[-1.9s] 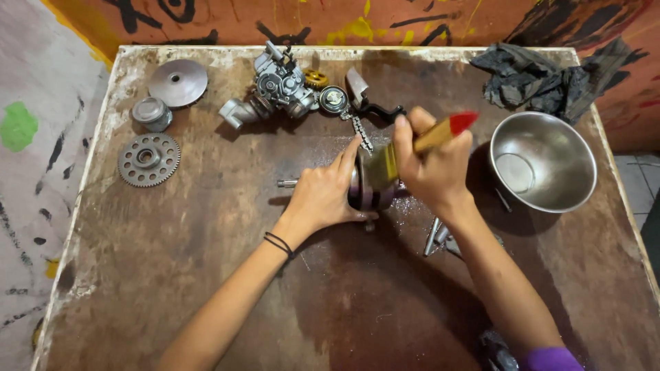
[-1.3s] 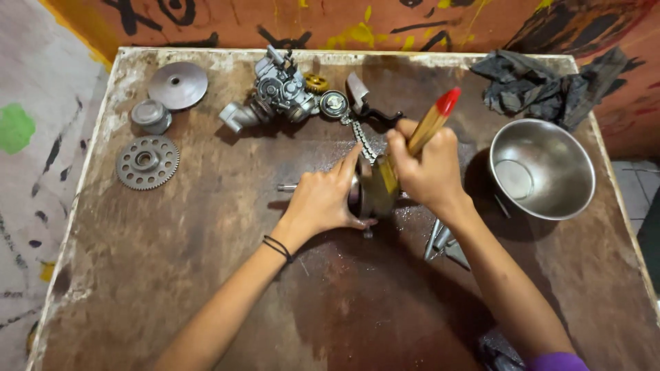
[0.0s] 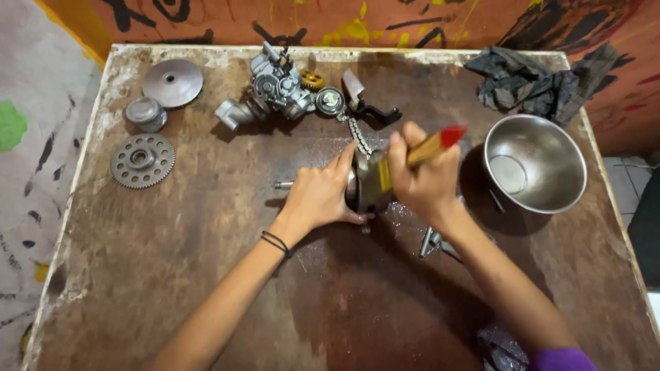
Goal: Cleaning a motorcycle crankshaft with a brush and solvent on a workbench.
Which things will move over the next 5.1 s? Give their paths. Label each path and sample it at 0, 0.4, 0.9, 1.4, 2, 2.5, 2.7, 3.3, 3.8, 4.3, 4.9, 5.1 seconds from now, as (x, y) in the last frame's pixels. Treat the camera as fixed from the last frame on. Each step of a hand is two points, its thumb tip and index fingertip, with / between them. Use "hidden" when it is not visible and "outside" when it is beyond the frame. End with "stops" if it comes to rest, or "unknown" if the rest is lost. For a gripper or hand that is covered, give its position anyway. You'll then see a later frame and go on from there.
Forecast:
wooden paintbrush with red tip: (408, 161) (410, 159) (407, 150) (399, 149) (396, 163) (382, 147) (382, 181) (391, 194) (386, 174) (389, 162) (385, 149) (381, 192)
right hand: (396, 134)/(404, 157) (392, 135)/(405, 159) (396, 123)/(409, 148) (387, 123)/(402, 142) (384, 134)/(398, 151) (370, 111)/(384, 129) (373, 152)/(385, 165) (377, 164)/(394, 180) (374, 151)/(387, 166) (377, 137)/(390, 154) (374, 125)/(386, 139) (372, 173)/(389, 182)

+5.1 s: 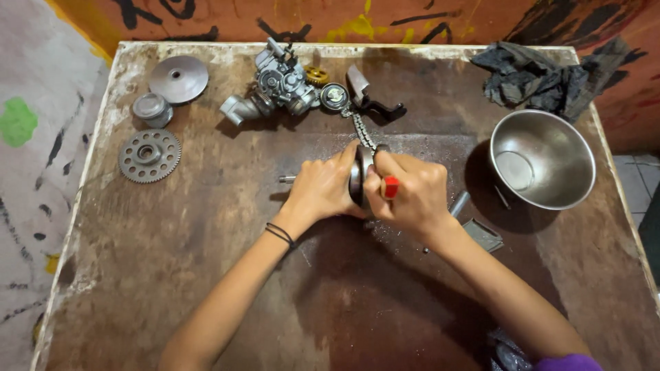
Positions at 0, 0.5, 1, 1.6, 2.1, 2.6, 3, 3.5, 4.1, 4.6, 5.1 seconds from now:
wooden paintbrush with red tip: (382, 187) (391, 127) (395, 156) (396, 151) (382, 161) (387, 117) (389, 133) (389, 174) (390, 160) (392, 188) (389, 134)
steel crankshaft with connecting rod: (368, 179) (371, 182) (370, 179) (369, 177) (369, 175) (368, 178) (368, 177) (369, 175) (369, 168) (368, 166) (367, 172)
left hand: (369, 209)/(353, 138) (370, 215)/(352, 142) (366, 214)/(355, 135) (372, 211)/(352, 140) (370, 210)/(349, 140) (371, 214)/(353, 142) (373, 212)/(353, 145) (367, 212)/(350, 143) (371, 206)/(350, 149) (367, 203)/(354, 124) (367, 200)/(347, 126)
right hand: (372, 167)/(389, 176) (382, 102)/(393, 119) (379, 131)/(393, 146) (381, 128)/(390, 144) (370, 138)/(387, 151) (377, 96)/(391, 115) (377, 109)/(388, 127) (375, 150)/(390, 166) (382, 128)/(396, 147) (382, 160)/(396, 173) (376, 109)/(391, 126)

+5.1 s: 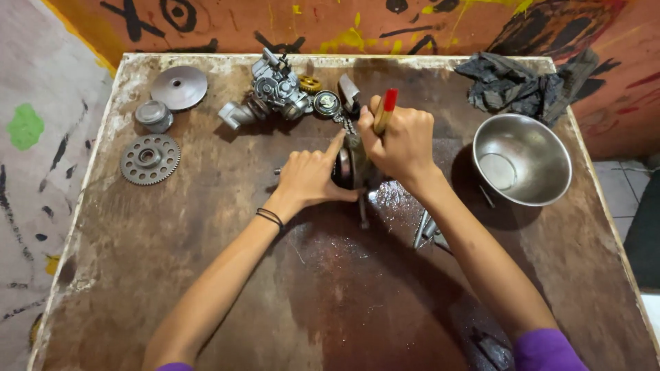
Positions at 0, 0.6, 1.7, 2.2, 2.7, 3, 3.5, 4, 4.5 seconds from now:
wooden paintbrush with red tip: (375, 133) (378, 139) (379, 168) (375, 196) (385, 167) (383, 182) (391, 181) (387, 177) (384, 173)
left hand: (359, 198)/(339, 128) (359, 213)/(340, 174) (364, 223)/(346, 143) (359, 203)/(343, 129) (358, 208)/(344, 129) (356, 206)/(343, 128) (355, 210)/(343, 130) (319, 183)/(312, 145) (313, 175)/(305, 162)
right hand: (363, 110)/(377, 125) (368, 116)/(379, 132) (368, 142)/(380, 160) (364, 170)/(376, 184) (374, 149)/(388, 163) (373, 158)/(384, 174) (374, 162)/(389, 180) (368, 150)/(386, 172) (366, 150)/(377, 168)

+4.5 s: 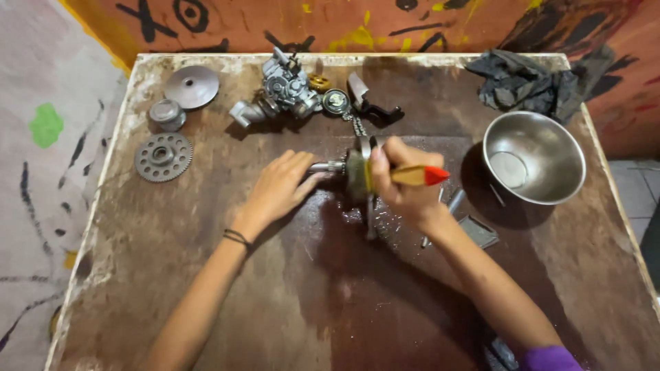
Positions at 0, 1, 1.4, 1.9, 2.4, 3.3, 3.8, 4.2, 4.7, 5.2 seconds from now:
wooden paintbrush with red tip: (392, 176) (413, 128) (362, 140) (357, 138) (298, 141) (413, 146) (435, 154) (477, 174) (459, 174) (426, 182)
steel crankshaft with connecting rod: (368, 168) (367, 171) (370, 171) (363, 169) (355, 165) (379, 198) (381, 193) (381, 194) (390, 201) (388, 199)
left hand: (321, 178)/(313, 165) (338, 181)/(333, 170) (440, 169)/(439, 155) (401, 155)/(415, 145) (385, 167)/(393, 155) (399, 201)/(387, 178) (398, 208)/(389, 182) (405, 219)/(390, 181) (406, 216)/(396, 183) (403, 215)/(397, 183)
right hand: (374, 153)/(385, 172) (379, 164)/(382, 124) (355, 190)/(379, 150) (336, 184)/(353, 135) (295, 151)/(304, 139) (386, 117)/(384, 137) (409, 124)/(385, 147) (475, 135)/(475, 183) (469, 154)/(437, 176) (402, 148)/(402, 174)

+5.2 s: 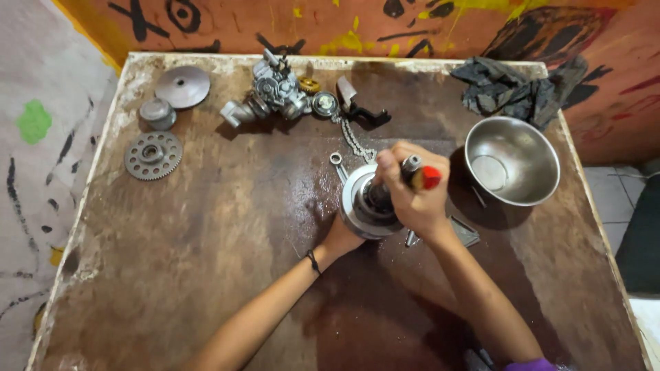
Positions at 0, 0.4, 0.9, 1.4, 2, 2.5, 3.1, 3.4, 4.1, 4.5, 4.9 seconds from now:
wooden paintbrush with red tip: (407, 185) (455, 168) (458, 172) (459, 178) (464, 201) (466, 196) (462, 159) (465, 192) (450, 146) (462, 193) (439, 154)
steel crankshaft with connecting rod: (374, 201) (372, 201) (372, 210) (368, 209) (363, 202) (372, 209) (376, 209) (373, 211) (377, 216) (373, 211) (375, 210)
left hand: (389, 217)/(384, 186) (384, 223)/(371, 188) (384, 234)/(370, 195) (383, 232)/(372, 196) (382, 227)/(369, 194) (382, 229)/(371, 194) (383, 229)/(376, 201) (385, 231)/(373, 196) (387, 229)/(378, 197) (381, 229)/(372, 198) (386, 230)/(379, 194)
right hand: (384, 153)/(385, 178) (483, 141)/(416, 165) (494, 143)/(442, 189) (493, 145)/(445, 191) (495, 173)/(442, 218) (499, 172)/(447, 212) (492, 130)/(448, 184) (498, 148)/(464, 210) (483, 110)/(449, 167) (487, 160)/(450, 209) (447, 126)/(422, 177)

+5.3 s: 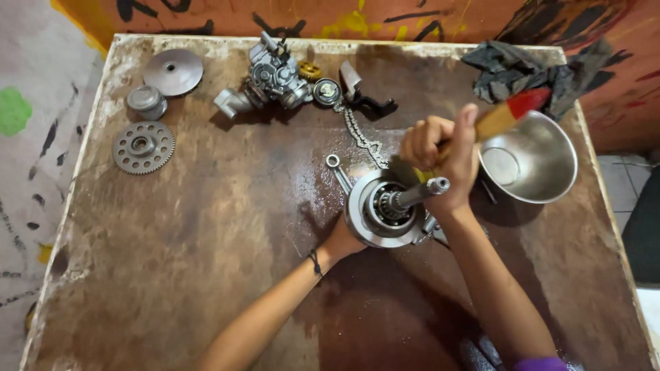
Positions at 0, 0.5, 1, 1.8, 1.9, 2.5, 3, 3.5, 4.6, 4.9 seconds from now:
wooden paintbrush with red tip: (459, 141) (496, 183) (497, 190) (489, 190) (497, 208) (484, 196) (485, 212) (557, 146) (484, 164) (493, 168)
steel crankshaft with connecting rod: (385, 207) (381, 203) (376, 205) (373, 209) (375, 207) (370, 205) (368, 198) (378, 206) (369, 202) (379, 208)
left hand: (389, 226)/(381, 186) (388, 225)/(379, 188) (386, 221)/(376, 184) (385, 227)/(373, 188) (383, 227)/(371, 189) (385, 230)/(376, 190) (378, 225)/(369, 190) (379, 225)/(373, 199) (383, 227)/(375, 190) (385, 228)/(371, 186)
right hand: (479, 107)/(439, 165) (455, 170)/(442, 160) (463, 179)/(451, 186) (450, 175)/(442, 173) (455, 195)/(444, 194) (449, 171)/(434, 172) (440, 200)/(427, 200) (531, 135)/(536, 139) (438, 158)/(425, 157) (447, 164)/(434, 163)

